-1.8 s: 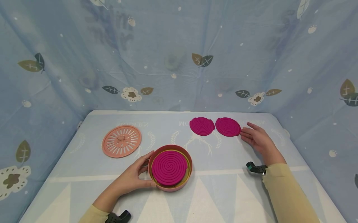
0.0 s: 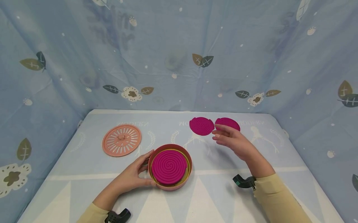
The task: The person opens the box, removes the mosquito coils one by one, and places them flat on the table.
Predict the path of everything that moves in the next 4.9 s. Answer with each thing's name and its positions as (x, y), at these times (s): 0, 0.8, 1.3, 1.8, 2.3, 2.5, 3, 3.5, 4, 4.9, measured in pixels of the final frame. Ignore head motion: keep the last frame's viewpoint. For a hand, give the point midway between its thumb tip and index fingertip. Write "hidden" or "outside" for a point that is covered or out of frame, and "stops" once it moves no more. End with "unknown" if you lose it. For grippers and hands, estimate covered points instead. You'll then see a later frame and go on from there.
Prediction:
right hand: (213, 131) (195, 139) (182, 146) (175, 148) (173, 149) (173, 148) (174, 147) (176, 149) (180, 152) (178, 159)

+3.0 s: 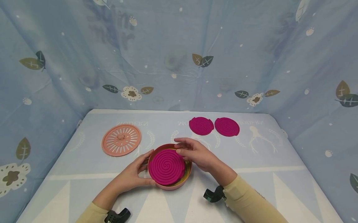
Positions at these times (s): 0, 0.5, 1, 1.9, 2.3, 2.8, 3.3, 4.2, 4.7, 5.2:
magenta spiral mosquito coil: (166, 166) (166, 166) (169, 166) (169, 167) (169, 166) (169, 167) (174, 162) (194, 148) (210, 139) (221, 133)
right hand: (174, 146) (176, 149) (180, 151) (178, 158) (176, 160) (177, 159) (182, 154) (203, 143) (220, 136) (230, 132)

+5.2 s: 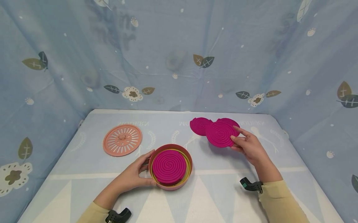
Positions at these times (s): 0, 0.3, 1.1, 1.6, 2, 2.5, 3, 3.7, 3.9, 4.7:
magenta spiral mosquito coil: (222, 134) (227, 131) (241, 127) (247, 127) (253, 125) (256, 127) (255, 129) stops
right hand: (231, 132) (237, 130) (252, 127) (258, 127) (264, 126) (266, 127) (265, 130) (269, 132) stops

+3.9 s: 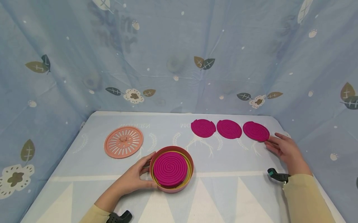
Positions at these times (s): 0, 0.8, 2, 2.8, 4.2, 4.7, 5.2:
right hand: (272, 135) (273, 135) (236, 132) (206, 138) (176, 151) stops

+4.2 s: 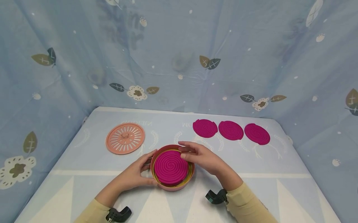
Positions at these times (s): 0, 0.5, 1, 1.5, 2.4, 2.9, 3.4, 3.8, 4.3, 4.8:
right hand: (178, 150) (177, 152) (178, 151) (178, 148) (179, 147) (178, 149) (176, 151) (174, 157) stops

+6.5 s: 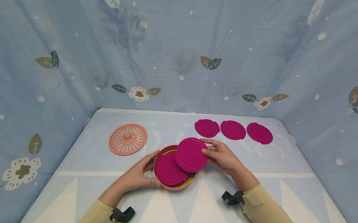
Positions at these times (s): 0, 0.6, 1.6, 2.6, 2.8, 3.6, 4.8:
magenta spiral mosquito coil: (192, 155) (204, 152) (213, 151) stops
right hand: (200, 146) (212, 145) (223, 145) (223, 146) (224, 147) (227, 149) (224, 148)

